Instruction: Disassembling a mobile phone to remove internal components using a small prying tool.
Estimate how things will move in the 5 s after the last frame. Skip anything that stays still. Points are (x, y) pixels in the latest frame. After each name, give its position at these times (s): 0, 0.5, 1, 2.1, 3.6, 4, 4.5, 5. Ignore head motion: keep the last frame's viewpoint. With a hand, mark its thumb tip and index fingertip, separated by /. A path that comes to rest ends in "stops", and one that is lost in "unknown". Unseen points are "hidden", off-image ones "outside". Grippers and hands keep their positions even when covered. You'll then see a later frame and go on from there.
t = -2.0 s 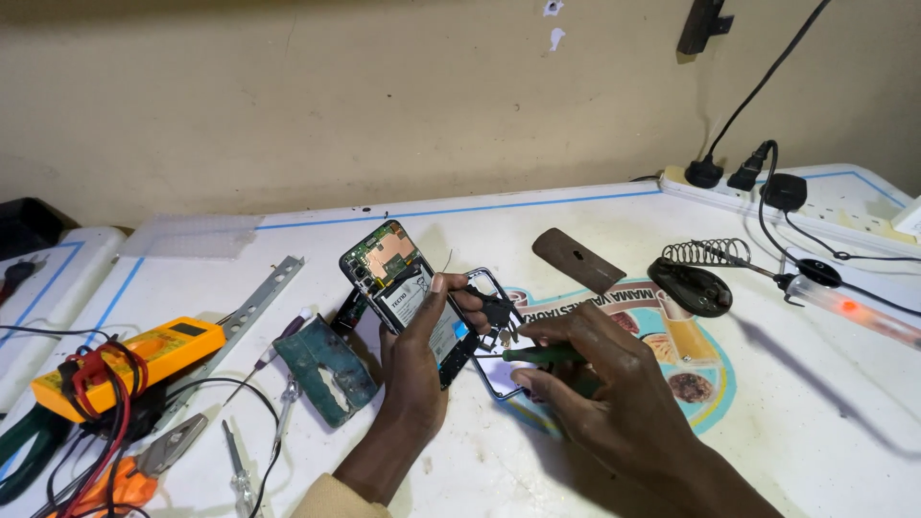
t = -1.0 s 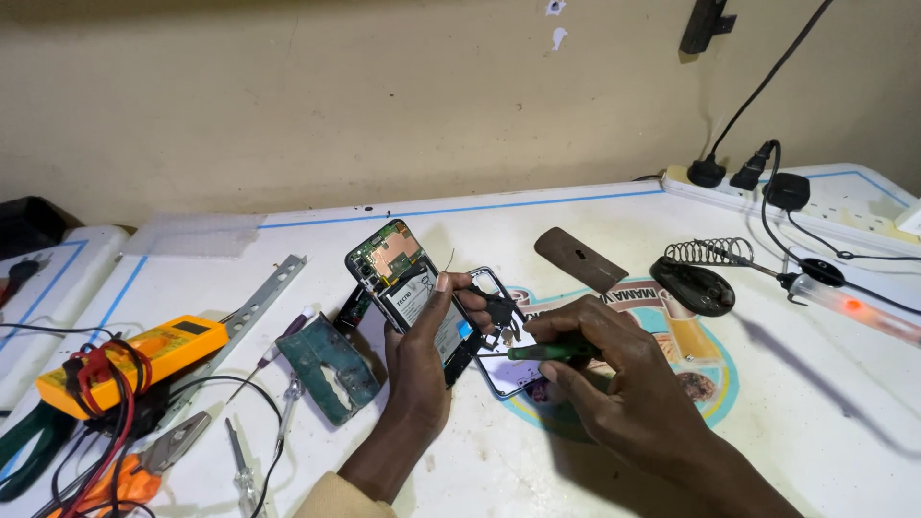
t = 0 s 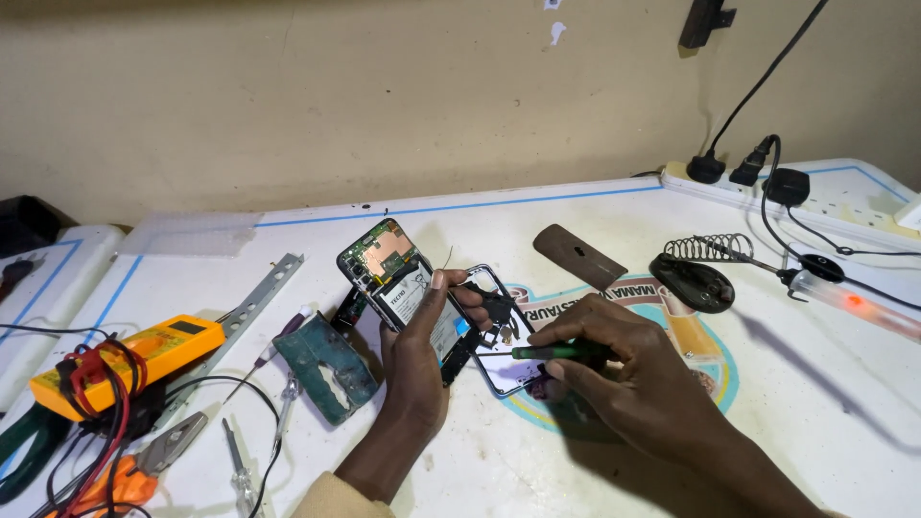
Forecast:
opened smartphone with exposed battery: (407, 296) (422, 292) (437, 293) (418, 300) (426, 301) stops
green-handled screwdriver: (543, 353) (593, 323) (595, 318) (564, 344) (564, 344) (567, 337) (569, 336) (595, 322)
black plastic speaker cover: (459, 355) (469, 354) hidden (470, 357) (476, 363) stops
left hand: (439, 275)/(460, 278) (485, 305)/(476, 284) (498, 313)/(487, 293) (444, 272)/(472, 276) (453, 279)/(485, 284) (456, 280)/(484, 285) (459, 280)/(487, 285) (474, 297)/(483, 284)
right hand: (548, 364)/(532, 344) (577, 326)/(568, 316) (584, 321)/(576, 315) (567, 341)/(564, 340) (569, 338)/(557, 339) (568, 356)/(556, 327) (560, 350)/(559, 323) (593, 331)/(591, 316)

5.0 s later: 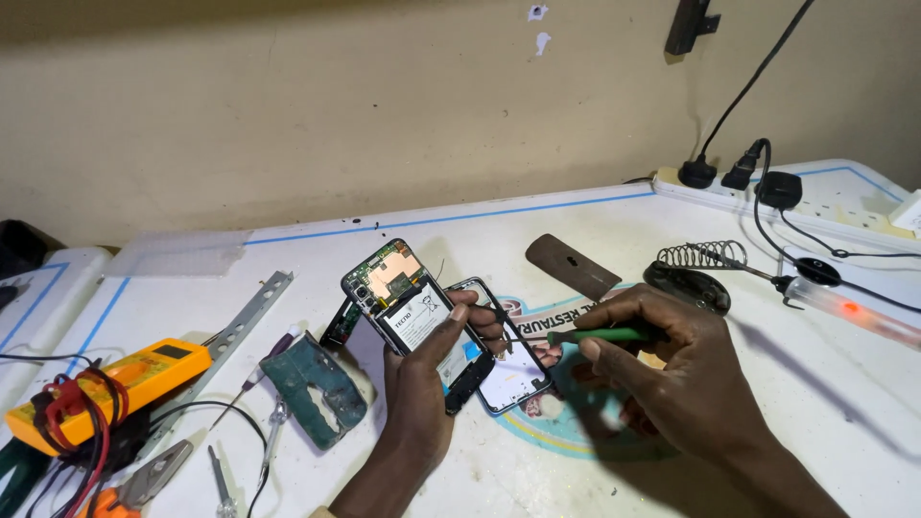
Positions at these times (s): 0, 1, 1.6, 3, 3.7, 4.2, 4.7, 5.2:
green-handled screwdriver: (587, 335) (562, 356) (559, 358) (557, 349) (549, 349) (557, 347) stops
left hand: (464, 312)/(473, 298) (457, 303)/(473, 297) (454, 300)/(478, 300) (444, 295)/(470, 297) (453, 297)/(482, 303) stops
right hand: (585, 344)/(583, 328) (559, 367)/(554, 357) (559, 352)/(556, 353) (557, 353)/(553, 347) (569, 365)/(543, 356) (552, 361)/(558, 335) (557, 362)/(553, 333) (569, 358)/(558, 327)

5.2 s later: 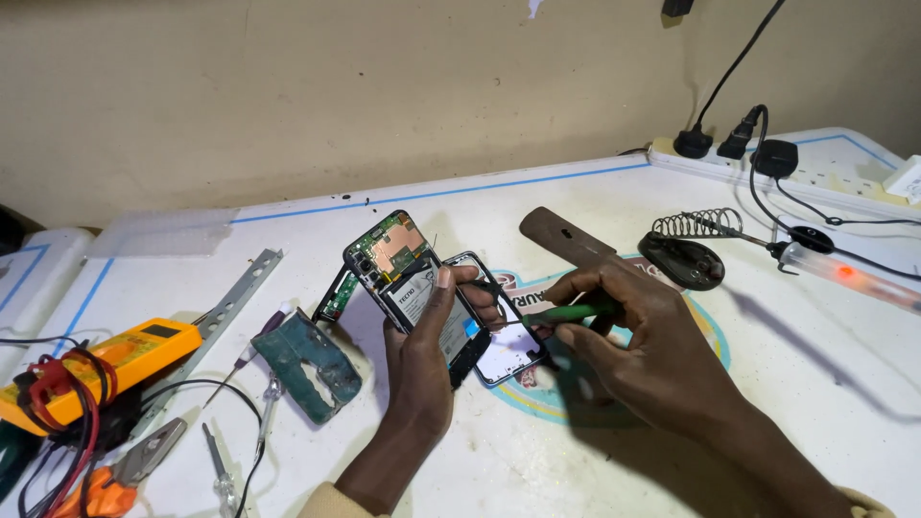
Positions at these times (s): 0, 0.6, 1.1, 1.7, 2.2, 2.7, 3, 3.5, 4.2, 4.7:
opened smartphone with exposed battery: (414, 294) (413, 294) (413, 292) (435, 291) (396, 294) (397, 294) (395, 294) (428, 284) (410, 294) (426, 297)
green-handled screwdriver: (554, 315) (555, 313) (584, 297) (594, 276) (557, 324) (555, 324) (563, 314) (586, 300) (573, 296) (594, 299)
left hand: (446, 273)/(473, 275) (444, 273)/(472, 274) (471, 289)/(468, 273) (503, 313)/(493, 282) (438, 275)/(444, 262) (441, 274)/(449, 264) (440, 276)/(445, 263) (498, 303)/(487, 278) (425, 261)/(467, 265) (433, 268)/(482, 274)
right hand: (561, 329)/(551, 299) (542, 336)/(548, 299) (577, 305)/(576, 291) (607, 278)/(608, 266) (546, 326)/(551, 317) (543, 328)/(547, 316) (558, 316)/(563, 308) (576, 300)/(588, 299) (573, 306)/(582, 284) (489, 362)/(486, 339)

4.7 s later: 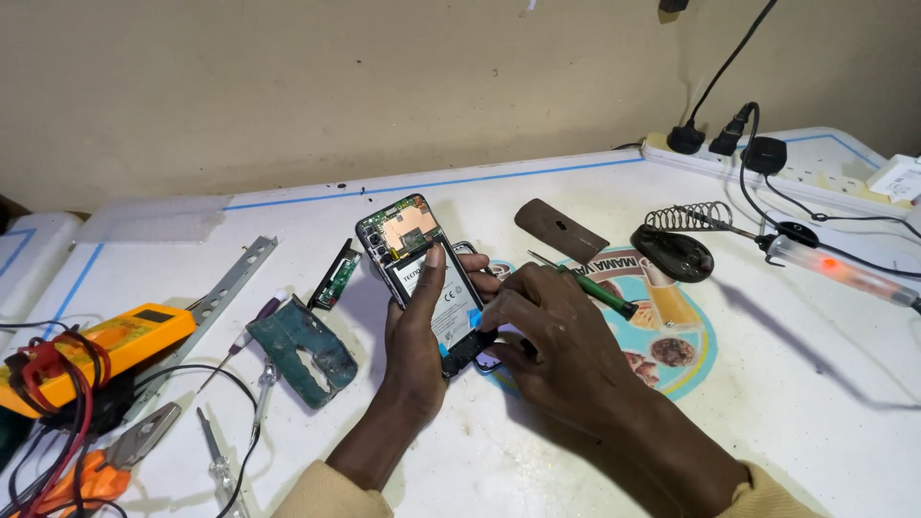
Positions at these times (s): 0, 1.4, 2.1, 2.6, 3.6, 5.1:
opened smartphone with exposed battery: (426, 282) (408, 283) (430, 279) (527, 325) (408, 306) (415, 305)
black plastic speaker cover: (469, 348) (513, 286) hidden hidden (491, 336) (491, 336)
left hand: (433, 253)/(480, 261) (419, 246)/(459, 251) (439, 252)/(458, 219) (419, 269)/(544, 292) (358, 260)/(415, 253) (373, 258)/(457, 268)
right hand: (486, 347)/(484, 325) (531, 304)/(541, 294) (499, 315)/(504, 277) (590, 261)/(588, 251) (501, 287)/(505, 279) (515, 305)/(506, 308)

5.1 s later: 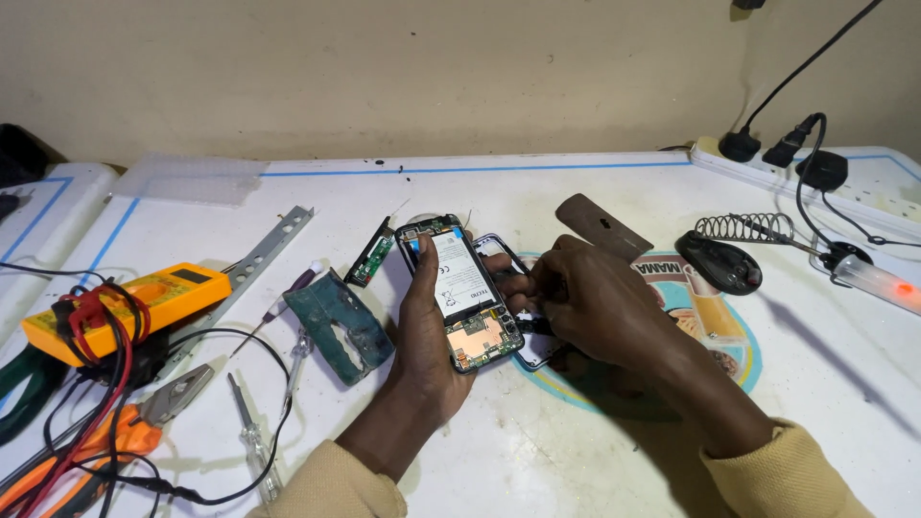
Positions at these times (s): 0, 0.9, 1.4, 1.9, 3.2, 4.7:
left hand: (421, 240)/(502, 259) (422, 238)/(471, 237) (424, 238)/(473, 239) (425, 238)/(474, 241) (426, 238)/(477, 241) (429, 240)/(470, 238)
right hand: (556, 302)/(546, 304) (552, 305)/(538, 301) (566, 325)/(547, 314) (568, 324)/(550, 316) (549, 317)/(547, 315) (557, 310)/(538, 309)

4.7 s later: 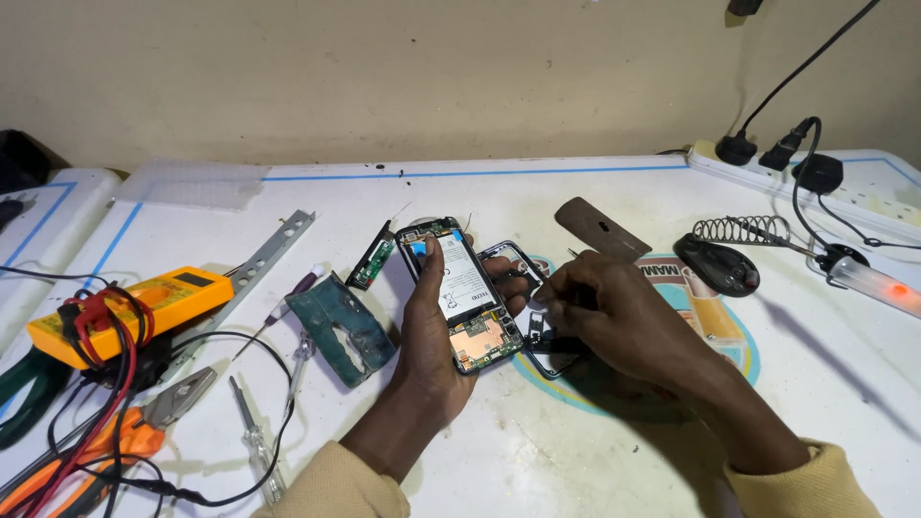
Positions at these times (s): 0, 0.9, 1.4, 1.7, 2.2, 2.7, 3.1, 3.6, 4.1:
opened smartphone with exposed battery: (458, 295) (465, 296) (497, 303) (536, 328) (527, 323) (463, 292) (456, 290) (514, 316) (545, 340)
tiny phone component: (547, 307) (544, 290) (567, 279) (617, 255) (575, 277) (558, 292) (557, 279) (587, 255) (584, 268)
left hand: (430, 243)/(470, 241) (438, 245)/(485, 238) (442, 246)/(541, 251) (499, 263)/(594, 286) (488, 259)/(573, 279) (408, 248)/(482, 239) (401, 247)/(468, 233) (471, 252)/(558, 273) (524, 280)/(589, 298)
right hand: (556, 313)/(538, 311) (553, 291)/(556, 285) (569, 285)/(579, 279) (636, 259)/(625, 223) (580, 276)/(594, 267) (563, 310)/(538, 261) (550, 297)/(534, 241) (591, 259)/(590, 248) (598, 278)/(630, 270)

